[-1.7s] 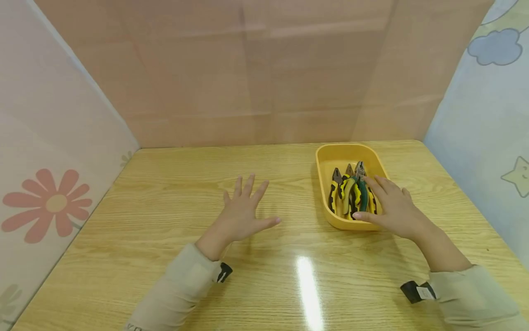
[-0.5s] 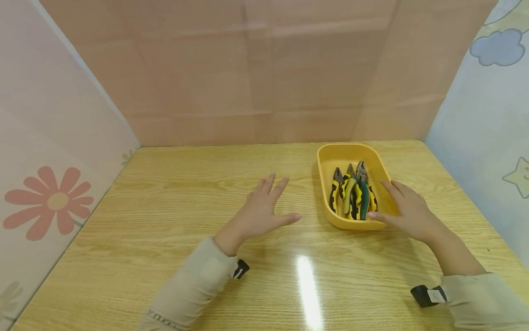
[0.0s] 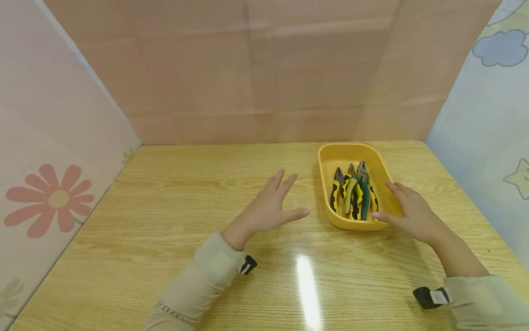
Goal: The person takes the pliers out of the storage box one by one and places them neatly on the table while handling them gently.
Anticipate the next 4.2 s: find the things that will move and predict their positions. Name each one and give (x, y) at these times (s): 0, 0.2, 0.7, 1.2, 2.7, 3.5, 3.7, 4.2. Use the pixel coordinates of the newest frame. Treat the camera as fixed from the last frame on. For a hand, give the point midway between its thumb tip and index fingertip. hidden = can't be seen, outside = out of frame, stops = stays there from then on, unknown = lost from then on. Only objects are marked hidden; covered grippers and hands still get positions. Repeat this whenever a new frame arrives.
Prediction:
right hand: (388, 197) (390, 198) (390, 198) (394, 201) (395, 205) stops

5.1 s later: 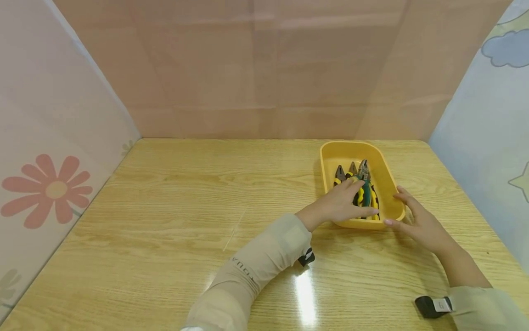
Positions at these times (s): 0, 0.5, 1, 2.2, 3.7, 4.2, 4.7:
left hand: (378, 196) (375, 194) (372, 191) (367, 190) (360, 190) stops

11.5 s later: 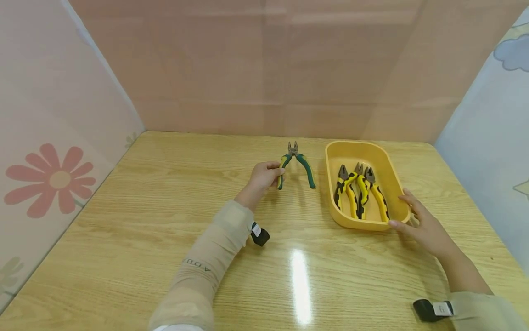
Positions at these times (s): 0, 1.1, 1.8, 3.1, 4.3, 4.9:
green-handled pliers: (294, 161) (275, 162) (267, 160) (251, 162) (234, 163) (228, 163)
left hand: (287, 166) (268, 168) (259, 167) (244, 168) (225, 170) (219, 169)

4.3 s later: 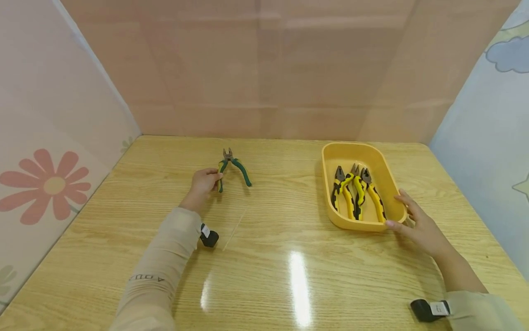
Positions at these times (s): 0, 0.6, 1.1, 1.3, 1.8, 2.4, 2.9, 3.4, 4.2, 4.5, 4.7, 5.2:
green-handled pliers: (231, 165) (225, 166) (223, 167) stops
left hand: (222, 173) (216, 172) (212, 172) (212, 172) (210, 172) stops

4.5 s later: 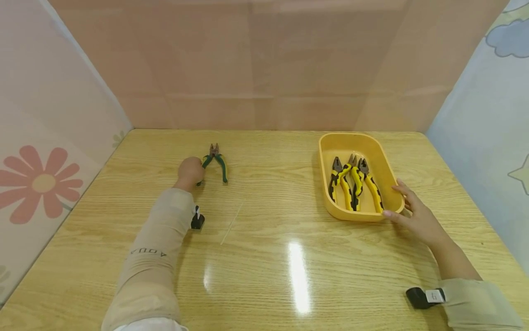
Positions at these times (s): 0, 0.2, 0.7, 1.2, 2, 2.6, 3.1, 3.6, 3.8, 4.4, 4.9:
left hand: (201, 170) (201, 170) (202, 169) (201, 167) (212, 162) (220, 160) (231, 161) (245, 162) (252, 162) (261, 161) (272, 161)

